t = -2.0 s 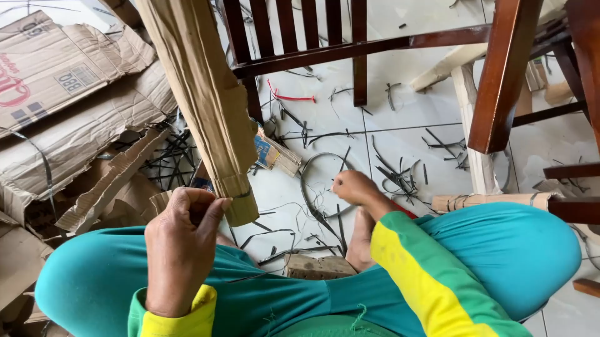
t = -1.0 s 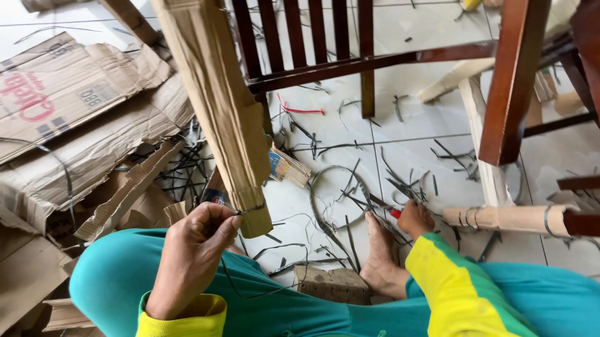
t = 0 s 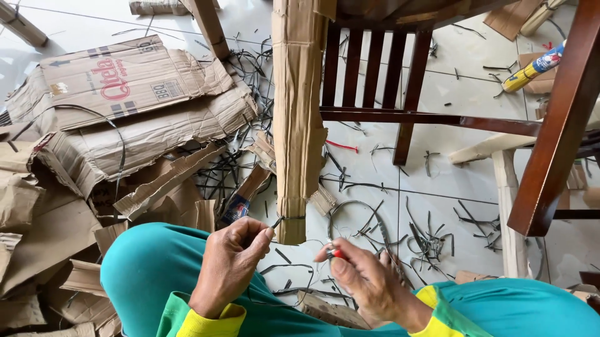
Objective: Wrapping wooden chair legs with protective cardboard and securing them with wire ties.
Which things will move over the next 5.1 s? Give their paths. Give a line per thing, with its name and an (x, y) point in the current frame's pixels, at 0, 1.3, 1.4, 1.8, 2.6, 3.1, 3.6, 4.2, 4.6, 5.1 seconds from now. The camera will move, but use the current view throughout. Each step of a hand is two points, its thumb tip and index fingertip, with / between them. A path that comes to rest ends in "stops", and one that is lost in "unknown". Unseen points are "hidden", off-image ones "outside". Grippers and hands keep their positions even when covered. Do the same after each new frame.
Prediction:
red utility knife: (335, 253) (354, 254) (357, 231) (350, 246) hidden hidden hidden hidden hidden (360, 194)
black tie strip: (262, 239) (242, 214) (257, 205) (297, 194) outside (322, 6) (321, 5) (330, 17) (330, 3) (327, 1)
left hand: (270, 231)/(272, 239) (246, 213)/(247, 213) (258, 212)/(260, 209) (304, 199)/(300, 210) outside outside outside/(288, 7) (291, 1)/(301, 13) outside/(300, 7) outside/(283, 11)
right hand: (336, 261)/(317, 266) (350, 229)/(341, 243) (345, 214)/(340, 226) (354, 249)/(352, 246) (353, 15)/outside (323, 27)/(310, 35) outside/(319, 18) (324, 18)/(307, 12) outside (328, 8)/(316, 10)

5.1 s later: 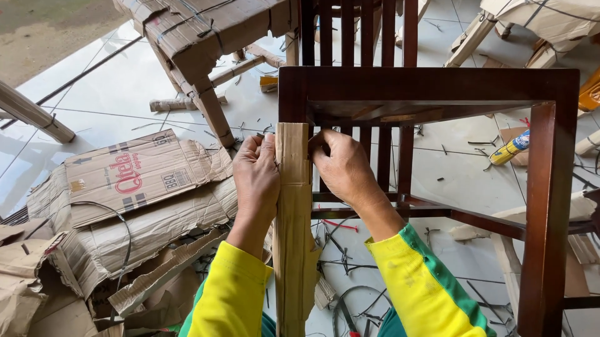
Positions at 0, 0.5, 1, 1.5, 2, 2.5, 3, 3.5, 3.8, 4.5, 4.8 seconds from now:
black tie strip: (314, 139) (286, 135) (275, 174) (285, 185) (282, 183) (283, 191) (295, 203) (294, 200) (294, 204) (277, 204) (273, 209)
left hand: (270, 135)/(277, 146) (283, 133)/(285, 135) (303, 159)/(306, 131) (285, 142)/(300, 135) (293, 136)/(302, 134) (296, 157)/(300, 142) (290, 150)/(302, 143) (288, 146)/(292, 144) (287, 147)/(293, 143) (281, 145)/(279, 134) (270, 157)/(271, 155)
right hand: (314, 146)/(304, 148) (317, 135)/(312, 146) (278, 160)/(275, 164) (295, 147)/(292, 128) (308, 142)/(306, 151) (297, 151)/(299, 157) (304, 148)/(304, 150) (308, 138)/(299, 123) (300, 136)/(288, 132) (311, 133)/(311, 142) (327, 137)/(324, 147)

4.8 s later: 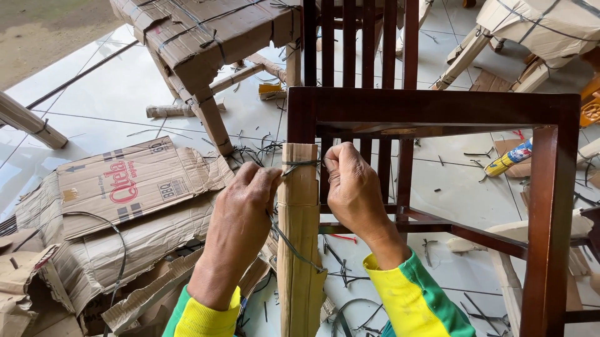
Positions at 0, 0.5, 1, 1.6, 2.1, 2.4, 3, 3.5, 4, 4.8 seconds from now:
black tie strip: (279, 229) (273, 235) (264, 230) (277, 224) (273, 221) (276, 216) (387, 194) (367, 195) (342, 216) (337, 212)
left hand: (277, 177)/(278, 174) (283, 178)/(287, 178) (294, 170)/(296, 174) (301, 160)/(308, 173) (301, 158)/(307, 169) (300, 147)/(305, 161) (321, 179)/(331, 163) (327, 172)/(331, 174) (330, 166)/(334, 169) (317, 168)/(312, 151)
right hand: (334, 156)/(331, 166) (328, 159)/(323, 166) (325, 158)/(327, 169) (334, 155)/(329, 176) (339, 148)/(328, 167) (326, 156)/(326, 173) (341, 163)/(336, 175) (430, 129)/(401, 128) (336, 159)/(321, 156) (318, 161)/(322, 158)

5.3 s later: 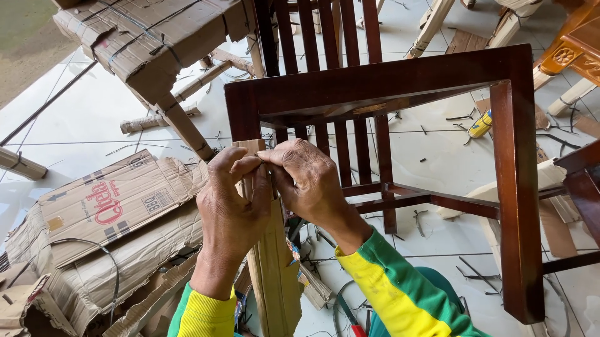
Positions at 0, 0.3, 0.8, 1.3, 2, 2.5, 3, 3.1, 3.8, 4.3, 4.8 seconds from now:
red utility knife: (355, 329) (355, 329) (355, 329) (355, 329) (355, 329) (355, 329) (355, 329) (355, 329) (355, 329) (361, 335) (354, 279)
black tie strip: (267, 168) (262, 166) (269, 161) (270, 164) (273, 164) (290, 158) (275, 170) (274, 170) (269, 219) (240, 235) (235, 236)
left hand: (261, 169)/(245, 149) (250, 163)/(239, 151) (263, 164)/(267, 163) (248, 167)/(250, 174) (240, 162)/(246, 170) (250, 164)/(253, 157) (250, 162)/(253, 176) (250, 162)/(252, 176) (267, 165)/(269, 158) (254, 162)/(248, 181) (236, 179)/(243, 177)
right hand: (262, 161)/(255, 156) (265, 164)/(261, 164) (270, 158)/(267, 163) (283, 159)/(279, 168) (286, 158)/(281, 170) (310, 140)/(293, 164) (291, 127)/(285, 148) (290, 125)/(285, 146) (371, 229)/(349, 242) (353, 336)/(369, 320) (348, 277)/(354, 275)

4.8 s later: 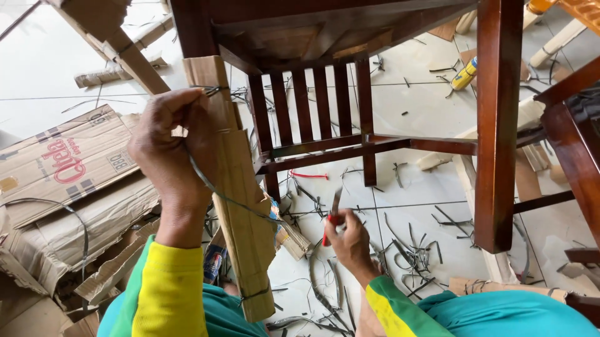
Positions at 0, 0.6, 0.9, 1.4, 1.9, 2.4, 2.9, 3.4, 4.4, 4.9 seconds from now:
red utility knife: (332, 219) (272, 142) (255, 126) (306, 85) (333, 237) (334, 274) (339, 274) stops
black tie strip: (208, 184) (234, 180) (239, 181) (219, 211) (263, 260) hidden hidden hidden hidden hidden
small cardboard piece with blue print: (291, 237) (291, 237) (291, 237) (291, 237) (291, 237) (291, 237) (291, 237) (313, 223) (425, 188) (348, 167)
left hand: (193, 99)/(200, 95) (189, 98)/(201, 101) (202, 101)/(212, 104) (175, 99)/(180, 105) (130, 158)/(108, 123) (110, 174)/(89, 159) (120, 166)/(96, 148) (160, 146)/(147, 132) (361, 205)/(367, 169) (362, 165)/(351, 161)
right hand: (327, 222)/(333, 220) (279, 149)/(287, 127) (259, 131)/(269, 109) (307, 99)/(309, 84) (334, 221)/(333, 230) (328, 258)/(337, 263) (306, 248)/(309, 226) (340, 214)/(344, 213) (477, 156)/(457, 132) (369, 206)/(370, 155)

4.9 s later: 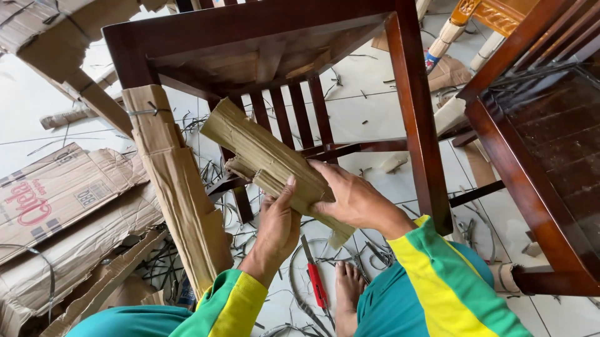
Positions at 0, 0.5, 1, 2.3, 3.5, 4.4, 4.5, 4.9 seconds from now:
small cardboard piece with blue print: (277, 170) (293, 178) (286, 161) (292, 162) (291, 163) (299, 161) stops
left hand: (298, 169)/(296, 168) (311, 179)/(304, 172) (303, 191)/(300, 194) (285, 167)/(284, 167) (295, 171)/(295, 161) (296, 168)/(297, 161) (297, 171)/(297, 160) (331, 160)/(330, 152)
right hand: (314, 207)/(311, 161) (325, 180)/(321, 160) (321, 149)/(310, 134) (320, 167)/(322, 152) (320, 159)/(319, 152) (333, 139)/(332, 135) (332, 137)/(333, 142) (334, 133)/(329, 148)

